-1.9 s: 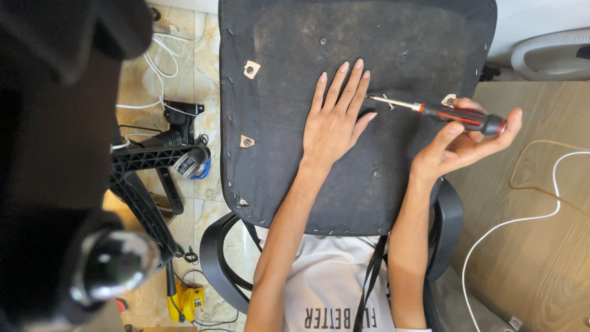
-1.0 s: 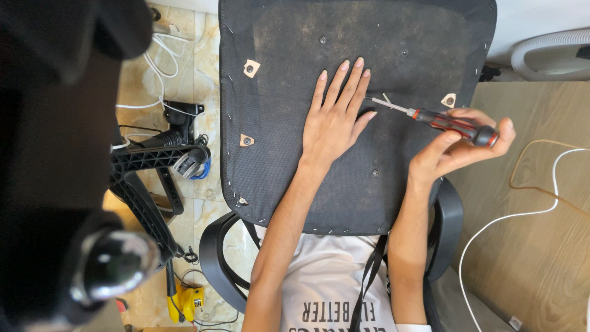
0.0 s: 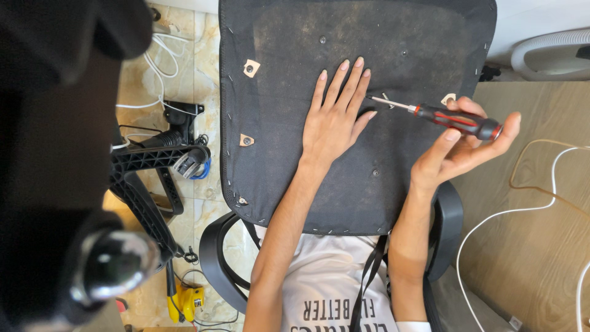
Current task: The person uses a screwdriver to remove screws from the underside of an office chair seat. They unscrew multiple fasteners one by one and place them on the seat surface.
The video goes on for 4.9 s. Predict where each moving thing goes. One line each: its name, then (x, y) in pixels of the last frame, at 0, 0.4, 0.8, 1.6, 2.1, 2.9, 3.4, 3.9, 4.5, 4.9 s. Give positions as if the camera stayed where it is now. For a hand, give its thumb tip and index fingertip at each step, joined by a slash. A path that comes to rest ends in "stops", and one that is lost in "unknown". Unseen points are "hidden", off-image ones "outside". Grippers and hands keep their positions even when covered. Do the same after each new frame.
right hand: (454, 129)/(518, 120) (453, 128)/(517, 117) (455, 127)/(520, 119) (456, 129)/(521, 117) (450, 133)/(511, 123) (455, 131)/(513, 117) (461, 136)/(514, 119) (469, 132)/(505, 113) (476, 136)/(481, 115) (471, 130)/(479, 111)

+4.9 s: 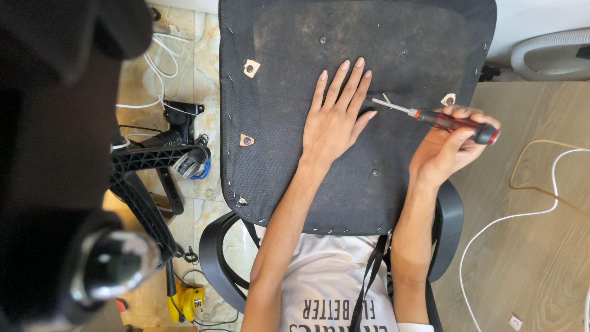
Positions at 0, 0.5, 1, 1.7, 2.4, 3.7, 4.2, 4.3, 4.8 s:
right hand: (471, 129)/(479, 111) (475, 131)/(482, 113) (468, 135)/(478, 111) (469, 139)/(484, 109) (473, 139)/(479, 108) (465, 136)/(475, 106) (466, 146)/(480, 107) (469, 141)/(482, 105) (462, 147)/(472, 110)

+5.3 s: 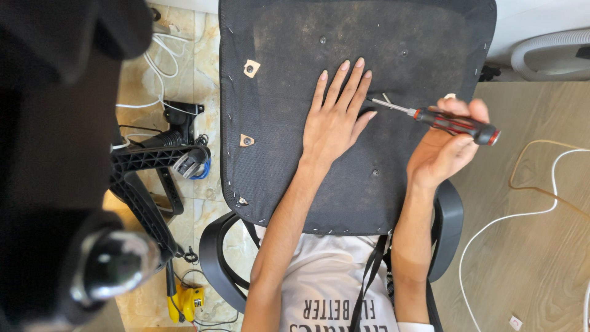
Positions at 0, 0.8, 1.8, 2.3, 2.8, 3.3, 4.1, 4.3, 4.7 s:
right hand: (468, 140)/(474, 110) (463, 146)/(477, 112) (466, 146)/(499, 101) (466, 143)/(490, 105) (470, 141)/(487, 105) (471, 146)/(484, 110) (462, 132)/(510, 122) (458, 138)/(517, 130) (446, 142)/(506, 131)

